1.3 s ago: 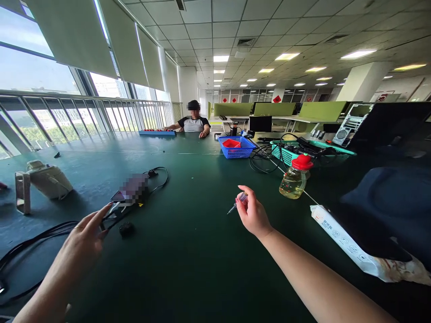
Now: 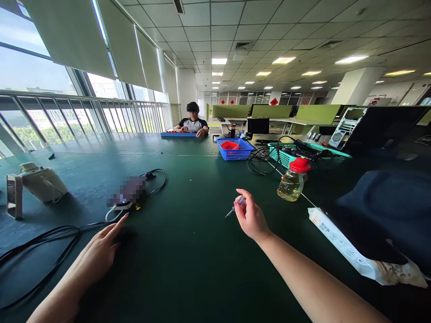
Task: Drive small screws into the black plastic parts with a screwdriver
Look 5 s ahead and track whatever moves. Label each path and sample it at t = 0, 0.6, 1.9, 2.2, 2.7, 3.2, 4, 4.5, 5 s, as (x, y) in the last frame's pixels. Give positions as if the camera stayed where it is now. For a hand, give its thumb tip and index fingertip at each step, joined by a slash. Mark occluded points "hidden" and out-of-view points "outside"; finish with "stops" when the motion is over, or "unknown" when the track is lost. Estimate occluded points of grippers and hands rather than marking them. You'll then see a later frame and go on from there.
slim clear-handled screwdriver: (236, 206) (234, 207) (230, 217) (227, 218) (225, 227) (224, 230) (229, 217) (230, 218) (229, 222)
small black plastic part: hidden (170, 222) (216, 206) stops
left hand: (119, 239)/(126, 216) (165, 225)/(173, 211) (217, 211)/(223, 199) (218, 212)/(222, 199) (218, 212)/(218, 205) stops
right hand: (236, 203)/(236, 191) (233, 206)/(231, 194) (229, 217)/(225, 220) (227, 219)/(223, 221) (224, 227)/(219, 229) (224, 230)/(220, 234) (227, 216)/(223, 217) (228, 216)/(224, 219) (228, 222)/(223, 224)

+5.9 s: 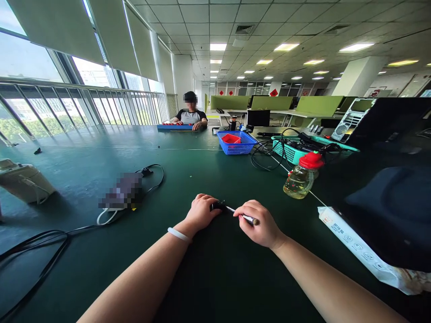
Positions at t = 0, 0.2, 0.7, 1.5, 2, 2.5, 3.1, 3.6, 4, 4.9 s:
slim clear-handled screwdriver: (242, 215) (244, 215) (247, 212) (250, 208) (250, 206) (249, 203) (248, 204) (248, 204) (248, 204) (244, 209)
right hand: (242, 215)/(235, 219) (243, 213)/(237, 217) (245, 209)/(239, 214) (249, 206)/(245, 211) (250, 203)/(245, 208) (250, 197)/(250, 199) (249, 197)/(249, 201) (249, 196)/(250, 201) (250, 196)/(250, 201) (247, 198)/(248, 205)

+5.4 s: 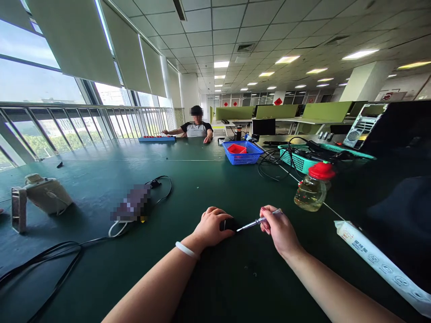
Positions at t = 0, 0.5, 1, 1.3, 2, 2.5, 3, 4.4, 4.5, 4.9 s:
slim clear-handled screwdriver: (259, 221) (255, 234) (255, 232) (253, 232) (255, 232) (252, 230) (254, 230) (264, 236) (263, 242) (260, 245)
left hand: (233, 234)/(233, 218) (233, 234)/(232, 219) (233, 234)/(231, 219) (235, 236)/(232, 220) (235, 237)/(233, 221) (235, 232)/(235, 220) (235, 226)/(237, 212) (221, 230)/(235, 211) (222, 234)/(240, 215) (229, 238)/(243, 223)
right hand: (260, 207)/(261, 218) (250, 228)/(251, 235) (251, 226)/(252, 234) (249, 227)/(250, 235) (251, 226)/(252, 235) (245, 225)/(247, 233) (250, 225)/(249, 232) (259, 208)/(265, 227) (253, 213)/(261, 232) (248, 216)/(257, 235)

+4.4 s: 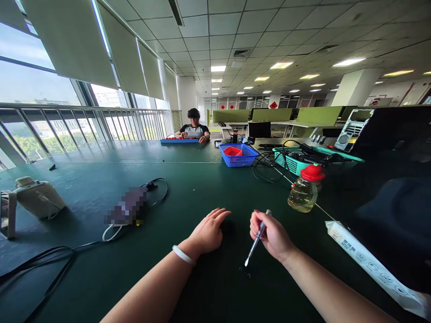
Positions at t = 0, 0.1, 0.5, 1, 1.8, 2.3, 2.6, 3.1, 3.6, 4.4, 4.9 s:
slim clear-handled screwdriver: (258, 238) (257, 244) (254, 247) (256, 242) (255, 236) (260, 229) (260, 230) (262, 231) (263, 231) (261, 235) (259, 236)
small black plastic part: (228, 228) (228, 228) (229, 232) (229, 235) (230, 240) (230, 243) (231, 242) (237, 248) (237, 244) (174, 257) (105, 261)
left hand: (217, 232)/(230, 213) (218, 237)/(235, 217) (225, 241)/(239, 225) (241, 246)/(239, 230) (245, 259)/(240, 237) (241, 265)/(240, 240) (234, 256)/(243, 240) (250, 267)/(247, 242) (243, 253)/(244, 240) (172, 261)/(183, 247) (111, 263)/(112, 241)
right hand: (253, 210)/(259, 229) (248, 215)/(256, 234) (243, 218)/(252, 237) (248, 213)/(255, 232) (250, 210)/(255, 229) (262, 203)/(263, 219) (262, 204)/(262, 219) (251, 217)/(264, 236) (251, 217)/(264, 234) (256, 212)/(262, 230) (255, 211)/(261, 230)

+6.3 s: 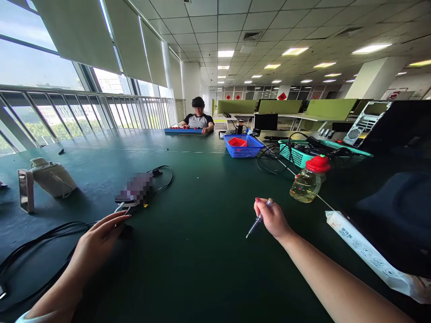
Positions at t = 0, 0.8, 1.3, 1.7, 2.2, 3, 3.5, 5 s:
left hand: (122, 226)/(127, 217) (118, 223)/(121, 217) (109, 220)/(115, 213) (110, 221)/(114, 215) (114, 224)/(124, 219) (120, 226)/(126, 218) (107, 236)/(105, 226) (127, 221)/(119, 211)

